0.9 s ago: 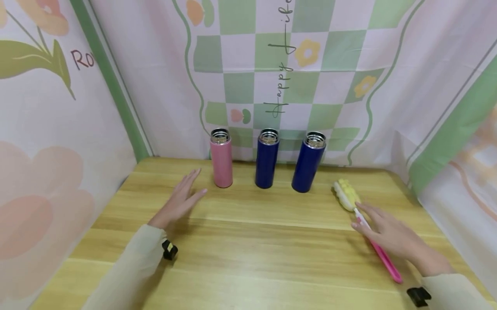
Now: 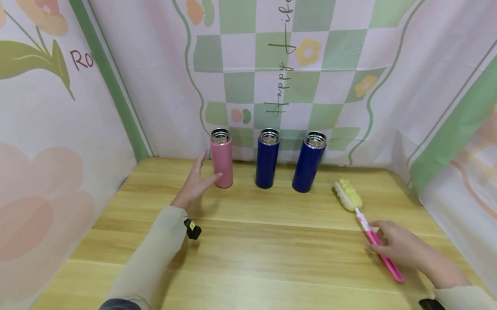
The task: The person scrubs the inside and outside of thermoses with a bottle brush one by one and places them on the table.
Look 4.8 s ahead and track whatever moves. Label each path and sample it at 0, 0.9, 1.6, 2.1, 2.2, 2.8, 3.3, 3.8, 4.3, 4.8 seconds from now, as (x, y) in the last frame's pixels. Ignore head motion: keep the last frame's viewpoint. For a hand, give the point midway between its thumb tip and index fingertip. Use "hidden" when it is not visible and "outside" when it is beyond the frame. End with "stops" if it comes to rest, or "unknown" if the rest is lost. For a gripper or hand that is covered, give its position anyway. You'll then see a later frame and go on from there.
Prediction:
pink thermos: (222, 159) (222, 159) (222, 159) (221, 160) (221, 160) (221, 163) (224, 163) (228, 168) (232, 174) (237, 183)
bottle brush with pink handle and yellow sponge: (369, 230) (368, 230) (374, 227) (380, 208) (382, 206) (387, 196) (396, 190) (401, 190) (399, 187) (389, 188)
left hand: (224, 161) (233, 152) (233, 154) (233, 154) (232, 155) (233, 158) (236, 156) (241, 164) (246, 171) (250, 182)
right hand: (377, 235) (385, 247) (392, 247) (408, 226) (412, 223) (422, 208) (425, 195) (438, 186) (440, 186) (435, 184)

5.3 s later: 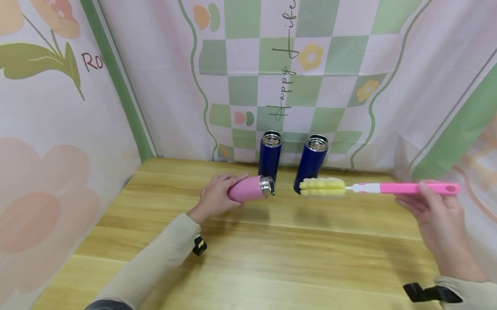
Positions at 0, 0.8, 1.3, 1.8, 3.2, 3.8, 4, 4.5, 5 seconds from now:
pink thermos: (240, 190) (246, 195) (246, 196) (247, 198) (251, 197) (264, 200) (262, 201) (256, 199) (256, 200)
bottle brush with pink handle and yellow sponge: (380, 188) (358, 186) (345, 190) (336, 192) (315, 193) (290, 198) (289, 199) (301, 195) (310, 195)
left hand: (256, 189) (264, 195) (265, 195) (267, 197) (271, 197) (283, 201) (281, 201) (275, 199) (275, 200)
right hand: (429, 186) (408, 184) (392, 187) (382, 188) (358, 190) (330, 193) (328, 195) (344, 191) (353, 188)

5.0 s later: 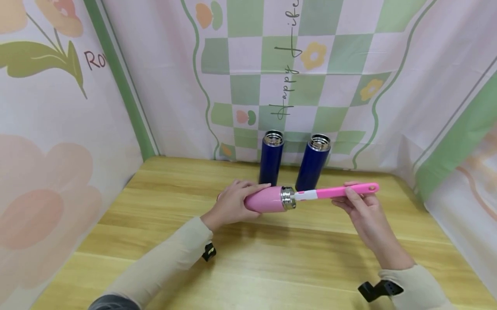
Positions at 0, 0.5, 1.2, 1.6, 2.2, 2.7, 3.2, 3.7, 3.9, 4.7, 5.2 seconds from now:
pink thermos: (258, 200) (251, 199) (246, 200) (247, 200) (247, 200) (248, 200) (249, 200) (252, 199) (254, 199) (262, 202) (257, 202)
bottle brush with pink handle and yellow sponge: (311, 195) (319, 192) (326, 193) (326, 193) (323, 194) (318, 194) (315, 195) (310, 195) (305, 195) (291, 198) (304, 197)
left hand: (276, 199) (270, 200) (264, 200) (265, 200) (267, 200) (269, 200) (270, 201) (272, 200) (274, 200) (282, 202) (276, 203)
right hand: (356, 189) (365, 186) (374, 186) (374, 188) (369, 188) (365, 188) (361, 188) (357, 189) (350, 190) (330, 192) (347, 190)

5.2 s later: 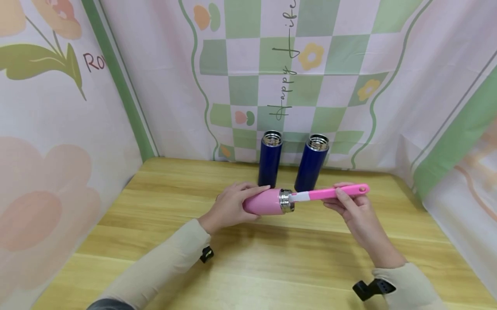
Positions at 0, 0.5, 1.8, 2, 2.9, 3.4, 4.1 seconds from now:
pink thermos: (256, 202) (253, 205) (242, 202) (237, 199) (244, 199) (246, 202) (247, 203)
bottle brush with pink handle and yellow sponge: (303, 196) (314, 197) (343, 192) (353, 193) (341, 197) (340, 190) (341, 184)
left hand: (275, 202) (272, 205) (260, 202) (256, 200) (263, 200) (264, 202) (265, 204)
right hand: (345, 190) (356, 188) (390, 186) (400, 185) (388, 186) (388, 183) (388, 181)

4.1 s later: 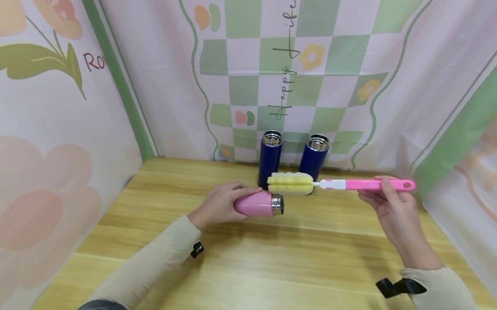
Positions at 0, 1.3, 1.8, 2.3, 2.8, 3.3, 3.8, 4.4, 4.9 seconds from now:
bottle brush with pink handle and yellow sponge: (341, 184) (340, 194) (343, 196) (344, 199) (344, 198) (343, 193) (343, 185) (345, 185) (346, 183)
left hand: (265, 204) (262, 196) (263, 195) (263, 196) (264, 198) (264, 199) (266, 202) (266, 198) (266, 193)

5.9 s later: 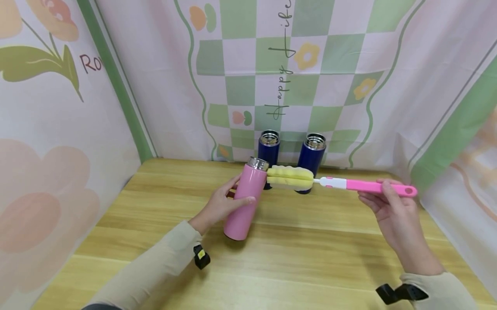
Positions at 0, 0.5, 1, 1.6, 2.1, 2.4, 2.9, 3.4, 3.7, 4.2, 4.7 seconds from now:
pink thermos: (246, 199) (250, 199) (244, 190) (239, 187) (243, 194) (245, 200) (245, 202) (247, 202) (250, 202) (250, 200) (250, 196)
bottle brush with pink handle and yellow sponge: (342, 183) (336, 185) (323, 197) (321, 207) (323, 198) (325, 191) (330, 187) (336, 179) (335, 178) (332, 179) (328, 181)
left hand: (259, 183) (257, 179) (246, 171) (239, 167) (245, 173) (254, 183) (257, 187) (257, 187) (258, 188) (257, 186) (255, 182)
right hand: (391, 185) (384, 186) (368, 195) (365, 197) (369, 191) (371, 187) (376, 185) (382, 181) (381, 182) (377, 184) (373, 186)

